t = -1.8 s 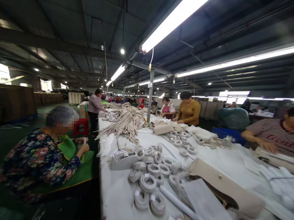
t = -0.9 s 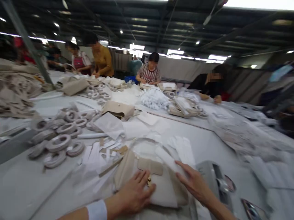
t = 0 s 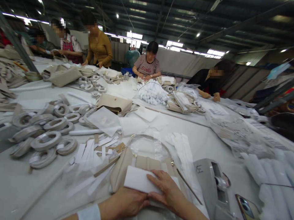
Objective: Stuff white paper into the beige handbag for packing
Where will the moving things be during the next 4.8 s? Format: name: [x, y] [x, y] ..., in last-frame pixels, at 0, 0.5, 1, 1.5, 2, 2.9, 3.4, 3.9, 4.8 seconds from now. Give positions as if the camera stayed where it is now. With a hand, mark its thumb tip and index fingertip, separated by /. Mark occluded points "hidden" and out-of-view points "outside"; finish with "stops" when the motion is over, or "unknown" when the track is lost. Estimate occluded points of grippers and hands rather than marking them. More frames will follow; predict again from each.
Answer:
white rectangular padding sheet: [148, 182] [147, 183] [147, 184] [149, 183] [148, 185] [152, 188] [152, 186] [151, 186] [149, 188]
translucent plastic strip: [158, 149] [158, 149] [158, 149] [158, 149] [158, 149] [158, 149] [164, 149] [179, 168] [167, 196]
left hand: [148, 204]/[152, 194] [147, 202]/[154, 188] [146, 202]/[145, 196] [158, 218]/[166, 194] [153, 209]/[159, 182] [164, 218]/[172, 189] [166, 214]/[173, 188] [166, 214]/[173, 189] [161, 210]/[172, 194]
right hand: [150, 195]/[147, 176] [148, 197]/[145, 178] [149, 196]/[145, 179] [147, 194]/[143, 178] [154, 201]/[152, 179] [176, 173]/[170, 163] [162, 141]/[162, 142] [184, 170]/[179, 169] [180, 213]/[172, 208]

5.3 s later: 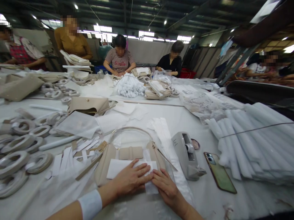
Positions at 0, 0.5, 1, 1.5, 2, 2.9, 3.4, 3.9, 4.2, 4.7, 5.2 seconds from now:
translucent plastic strip: [150, 178] [151, 182] [150, 185] [152, 194] [150, 197] [151, 191] [151, 193] [150, 189] [149, 189] [150, 191] [151, 196]
left hand: [145, 187]/[153, 175] [144, 184]/[152, 176] [143, 184]/[152, 177] [143, 184]/[152, 177] [143, 186]/[152, 179] [145, 185]/[150, 167] [144, 186]/[152, 179] stops
right hand: [158, 185]/[151, 180] [168, 193]/[166, 180] [162, 200]/[166, 202] [156, 206]/[158, 213] outside [157, 194]/[152, 193] [158, 200]/[153, 200] [150, 182]/[149, 170] [155, 178]/[149, 171] [153, 178]/[149, 171] outside

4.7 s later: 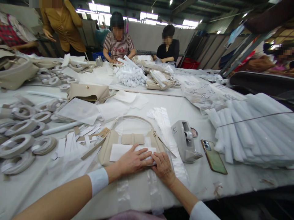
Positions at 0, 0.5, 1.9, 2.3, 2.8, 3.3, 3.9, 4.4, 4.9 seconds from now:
translucent plastic strip: [151, 170] [152, 175] [153, 181] [152, 180] [154, 185] [153, 159] [151, 151] [151, 153] [150, 150]
left hand: [147, 167]/[154, 161] [146, 167]/[153, 161] [147, 165]/[152, 160] [147, 164]/[152, 160] [146, 164]/[152, 160] [147, 165]/[149, 163] [149, 168]/[154, 155] stops
right hand: [154, 161]/[151, 154] [173, 209]/[155, 194] [175, 210]/[160, 192] [163, 198]/[156, 198] [162, 200]/[155, 202] [157, 157]/[152, 157] [152, 145]/[150, 149] [152, 145]/[151, 148] [151, 143]/[152, 144]

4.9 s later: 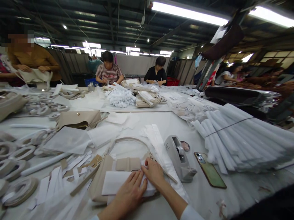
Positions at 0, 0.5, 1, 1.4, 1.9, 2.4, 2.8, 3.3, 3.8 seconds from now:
piece of clear tape: hidden hidden hidden hidden hidden [188, 164] [199, 183] [194, 189] [146, 166]
left hand: [145, 197]/[146, 178] [143, 192]/[146, 178] [146, 197]/[144, 179] [146, 198]/[146, 177] [137, 196]/[145, 178] [136, 196]/[145, 179] [136, 188]/[145, 179] [138, 193]/[145, 178] [143, 195]/[146, 177]
right hand: [144, 165]/[146, 165] [149, 168]/[144, 167] [149, 177]/[143, 171] [150, 178]/[143, 170] [179, 167]/[178, 161] [189, 164]/[188, 169] [200, 180]/[198, 184] [193, 188]/[193, 192] [150, 168]/[149, 172]

